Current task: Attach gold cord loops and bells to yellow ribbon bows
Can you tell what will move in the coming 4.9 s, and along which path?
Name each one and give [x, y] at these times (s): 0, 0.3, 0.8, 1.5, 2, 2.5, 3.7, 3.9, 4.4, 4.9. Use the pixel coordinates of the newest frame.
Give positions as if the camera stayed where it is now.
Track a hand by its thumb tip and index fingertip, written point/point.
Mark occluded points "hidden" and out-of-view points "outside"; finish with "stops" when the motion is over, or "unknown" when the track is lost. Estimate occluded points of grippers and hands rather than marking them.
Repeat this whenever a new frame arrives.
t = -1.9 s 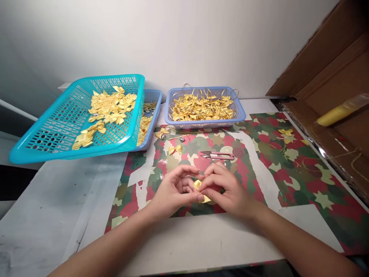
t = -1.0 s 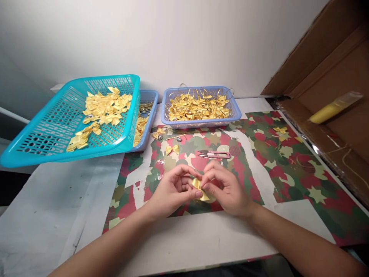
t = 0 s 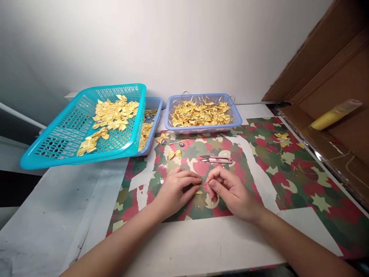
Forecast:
yellow ribbon bow: [198, 189] [197, 184] [202, 196] [197, 188] [200, 187] [202, 189] [203, 182] [200, 190] [206, 197] [206, 197]
needle with thin thread: hidden hidden hidden [207, 176] [211, 175] hidden [211, 172] [211, 183] hidden hidden
left hand: [199, 186]/[205, 185] [197, 184]/[203, 182] [202, 192]/[206, 198] [197, 181]/[202, 181] [197, 186]/[198, 165] [201, 192]/[206, 184] [201, 192]/[202, 196] [196, 192]/[203, 197] [176, 166]/[178, 165] [184, 147]/[183, 146]
right hand: [211, 179]/[209, 186] [212, 178]/[211, 184] [220, 166]/[218, 173] [219, 161]/[218, 166] [218, 162]/[220, 166] [217, 162]/[218, 169] [217, 161]/[219, 167] [220, 162]/[220, 168] [205, 189]/[205, 196] [201, 186]/[201, 192]

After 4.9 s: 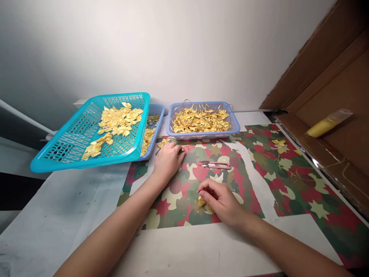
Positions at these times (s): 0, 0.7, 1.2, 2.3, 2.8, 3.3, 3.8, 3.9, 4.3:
yellow ribbon bow: [202, 202] [202, 202] [202, 202] [207, 189] [208, 194] [206, 191] [209, 171] [209, 170] [212, 175]
small silver bell: [182, 150] [207, 170] [209, 175] [210, 185] [206, 187] [207, 183] [208, 178] [208, 178] [212, 183]
left hand: [184, 152]/[184, 152] [208, 171]/[204, 172] [208, 174]/[208, 172] [205, 189]/[207, 186] [205, 186]/[202, 185] [206, 193]/[199, 195] [212, 174]/[205, 174] [211, 174]/[205, 172] [214, 180]/[207, 178]
right hand: [201, 191]/[201, 198] [211, 178]/[217, 179] [211, 178]/[216, 179] [214, 180]/[210, 185] [211, 185]/[207, 191] [211, 186]/[207, 191] [221, 177]/[220, 187] [221, 176]/[220, 188] [218, 178]/[223, 191]

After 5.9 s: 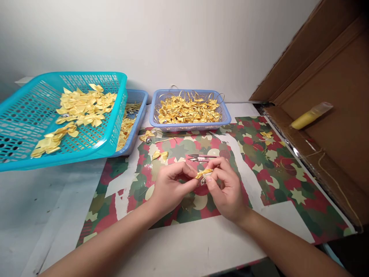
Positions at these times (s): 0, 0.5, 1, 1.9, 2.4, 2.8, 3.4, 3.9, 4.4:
yellow ribbon bow: [203, 174] [204, 173] [205, 173] [207, 176] [207, 177] [202, 182] [193, 168] [193, 166] [193, 176]
small silver bell: [203, 182] [203, 181] [202, 181] [202, 184] [202, 180] [195, 172] [185, 161] [184, 165] hidden
needle with thin thread: hidden hidden hidden hidden hidden hidden [199, 139] [195, 150] [200, 152]
left hand: [197, 179]/[195, 183] [196, 179]/[196, 185] [198, 179]/[196, 185] [197, 179]/[196, 184] [196, 175]/[195, 185] [190, 171]/[188, 179] [189, 160]/[191, 159] [188, 157]/[191, 156] [194, 172]/[189, 171]
right hand: [210, 177]/[216, 190] [209, 178]/[215, 191] [208, 178]/[212, 191] [200, 185]/[210, 176] [201, 172]/[200, 173] [206, 154]/[204, 159] [199, 119]/[198, 128] [199, 122]/[200, 130] [201, 132]/[202, 134]

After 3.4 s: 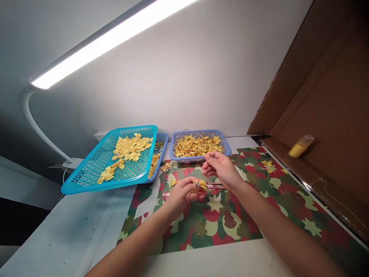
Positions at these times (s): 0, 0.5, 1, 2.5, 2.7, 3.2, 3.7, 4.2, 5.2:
yellow ribbon bow: [202, 185] [201, 186] [201, 193] [199, 198] stops
short gold cord: [180, 169] [180, 169] [180, 169] [180, 169] [180, 169] [180, 169] [180, 169] [190, 168] [191, 169]
needle with thin thread: [206, 168] [204, 176] [208, 178] hidden hidden hidden hidden hidden hidden
left hand: [200, 184]/[202, 184] [199, 182]/[201, 181] [204, 194]/[200, 193] [206, 191]/[206, 196] [205, 198]/[206, 201] [182, 184]/[186, 180] [178, 174]/[177, 175] [172, 174]/[173, 175] [180, 176]/[177, 176]
right hand: [205, 155]/[205, 159] [206, 156]/[207, 161] [207, 162]/[208, 164] [195, 178]/[197, 178] [195, 175]/[198, 176] [195, 179]/[196, 177] [202, 174]/[203, 176] [205, 170]/[203, 170] [201, 173]/[199, 174]

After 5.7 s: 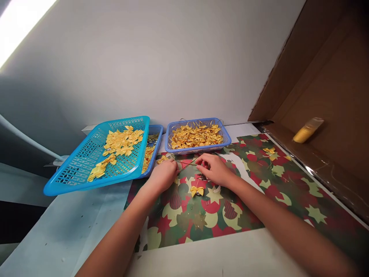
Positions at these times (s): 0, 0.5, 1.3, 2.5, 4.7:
short gold cord: [188, 165] [190, 163] [191, 161] [185, 161] [214, 159]
left hand: [177, 170]/[176, 173] [187, 165]/[187, 168] [185, 165]/[185, 173] [188, 159]/[192, 160] [122, 136]/[119, 132]
right hand: [199, 165]/[196, 165] [194, 167]/[195, 172] [203, 167]/[202, 174] [195, 163]/[192, 160] [214, 145]/[219, 147]

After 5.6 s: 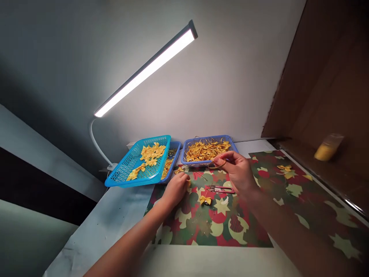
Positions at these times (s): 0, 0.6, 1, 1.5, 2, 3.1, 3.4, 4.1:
short gold cord: [218, 165] [211, 175] [207, 177] [208, 179] stops
left hand: [187, 182]/[190, 185] [210, 165]/[212, 172] [204, 169]/[208, 173] [207, 169]/[208, 173] [205, 168]/[206, 174] [209, 174]/[208, 177] [207, 171]/[208, 176] [207, 172]/[207, 176]
right hand: [214, 158]/[220, 159] [211, 162]/[217, 164] [210, 164]/[215, 166] [209, 166]/[213, 167] [211, 169]/[210, 173] stops

